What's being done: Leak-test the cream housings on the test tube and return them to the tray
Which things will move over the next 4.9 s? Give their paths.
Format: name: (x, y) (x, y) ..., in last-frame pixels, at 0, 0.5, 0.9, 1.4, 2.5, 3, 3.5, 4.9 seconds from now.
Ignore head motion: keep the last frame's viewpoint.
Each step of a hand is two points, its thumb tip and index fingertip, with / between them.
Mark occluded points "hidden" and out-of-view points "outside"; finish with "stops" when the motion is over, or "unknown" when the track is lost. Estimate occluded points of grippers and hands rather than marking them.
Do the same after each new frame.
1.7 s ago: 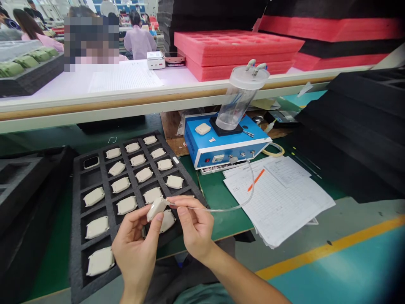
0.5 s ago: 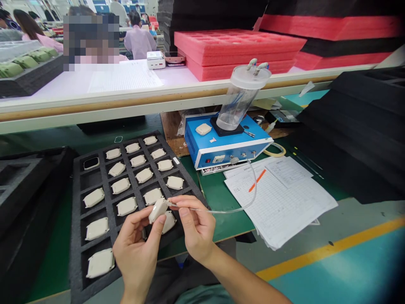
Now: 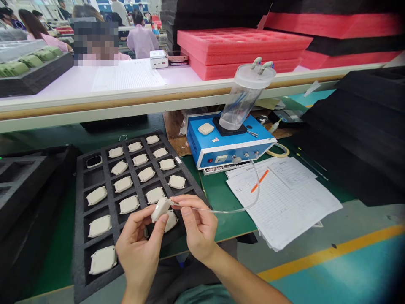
cream watch housing: (161, 209) (160, 209) (161, 209) (160, 209) (159, 210) (99, 181) (95, 177) (95, 177)
cream watch housing with dark screen: (94, 161) (94, 161) (94, 161) (94, 161) (94, 161) (94, 161) (87, 167) (166, 207)
clear flexible test hose: (240, 210) (239, 210) (240, 210) (240, 210) (239, 211) (230, 219) (231, 217) (234, 213)
left hand: (164, 213)/(155, 208) (164, 213)/(156, 209) (164, 214)/(155, 208) (165, 213)/(156, 209) (165, 215)/(156, 210) (93, 176)/(92, 175) (97, 166)/(97, 164) (170, 213)/(168, 204)
right hand: (184, 209)/(177, 207) (184, 209)/(177, 206) (184, 208)/(176, 205) (184, 208)/(176, 204) (184, 209)/(177, 206) (181, 216)/(176, 214) (182, 212)/(179, 208) (185, 210)/(179, 208)

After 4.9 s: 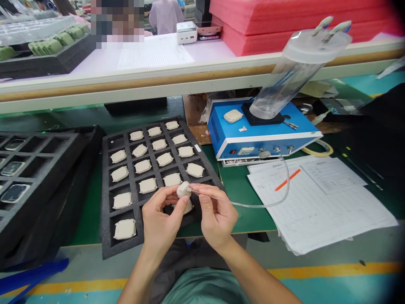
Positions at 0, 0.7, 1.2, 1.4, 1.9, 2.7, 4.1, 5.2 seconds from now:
cream watch housing with dark screen: (184, 190) (184, 190) (183, 187) (183, 187) (183, 187) (183, 188) (141, 223) (93, 214)
clear flexible test hose: (259, 206) (260, 206) (261, 203) (261, 203) (261, 202) (262, 202) (238, 200) (238, 200)
left hand: (187, 196)/(185, 188) (187, 196)/(187, 188) (187, 194)/(184, 185) (186, 194)/(184, 186) (187, 194)/(184, 185) (187, 194)/(183, 186) (131, 233)/(136, 220) (113, 205)/(119, 200)
right hand: (203, 195)/(197, 193) (203, 196)/(198, 194) (203, 193)/(197, 190) (203, 193)/(197, 190) (202, 192)/(196, 190) (202, 191)/(196, 189) (153, 216)/(150, 222) (134, 213)/(129, 218)

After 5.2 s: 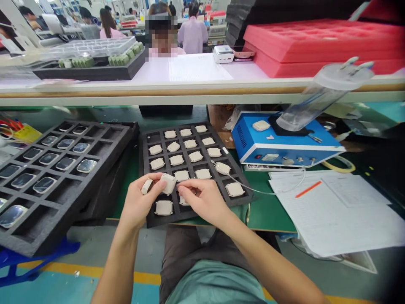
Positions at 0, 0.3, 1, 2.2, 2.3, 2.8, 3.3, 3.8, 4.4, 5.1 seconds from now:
cream watch housing with dark screen: (147, 186) (151, 191) (152, 184) (159, 181) stops
cream watch housing: (168, 183) (171, 186) (166, 182) (194, 187) (195, 185) (202, 180) (203, 173) stops
clear flexible test hose: (266, 193) (266, 193) (266, 193) (266, 193) (266, 193) (271, 192) (281, 175) stops
left hand: (167, 179)/(166, 179) (172, 183)/(169, 181) (165, 179)/(160, 178) (194, 179)/(197, 184) (196, 180)/(198, 184) (217, 179)/(206, 181) (209, 173)/(200, 166) (212, 177)/(204, 168) stops
right hand: (181, 189)/(175, 193) (181, 189)/(174, 193) (201, 188)/(198, 192) (201, 193)/(202, 189) (202, 191)/(205, 185) (282, 188)/(269, 193) (234, 167)/(230, 165) (234, 171)/(228, 171) stops

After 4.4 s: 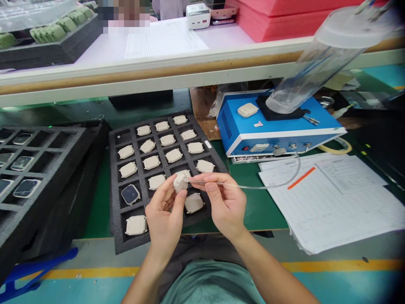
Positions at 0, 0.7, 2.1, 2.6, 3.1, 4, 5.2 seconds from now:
clear flexible test hose: (264, 187) (263, 187) (283, 181) (270, 187) (268, 188) (267, 188) (282, 184)

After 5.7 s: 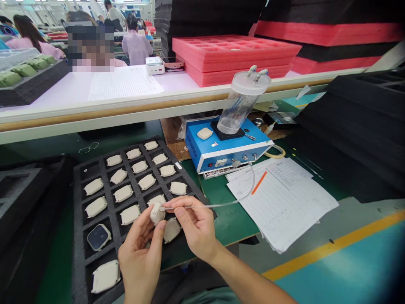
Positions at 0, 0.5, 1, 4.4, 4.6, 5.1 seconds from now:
cream watch housing: (158, 214) (158, 213) (158, 214) hidden outside (149, 243)
clear flexible test hose: (229, 203) (230, 204) (229, 205) hidden (232, 228) (238, 215)
purple smartwatch with strap: hidden hidden hidden hidden (75, 299) (158, 209)

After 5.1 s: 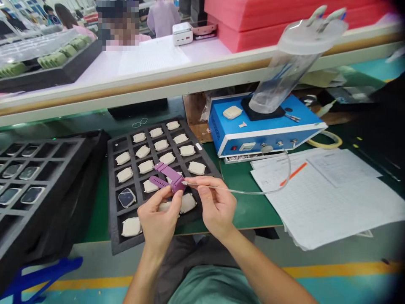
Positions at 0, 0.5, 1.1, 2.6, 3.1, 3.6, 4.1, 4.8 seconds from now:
clear flexible test hose: (256, 193) (254, 190) (254, 190) (259, 185) stops

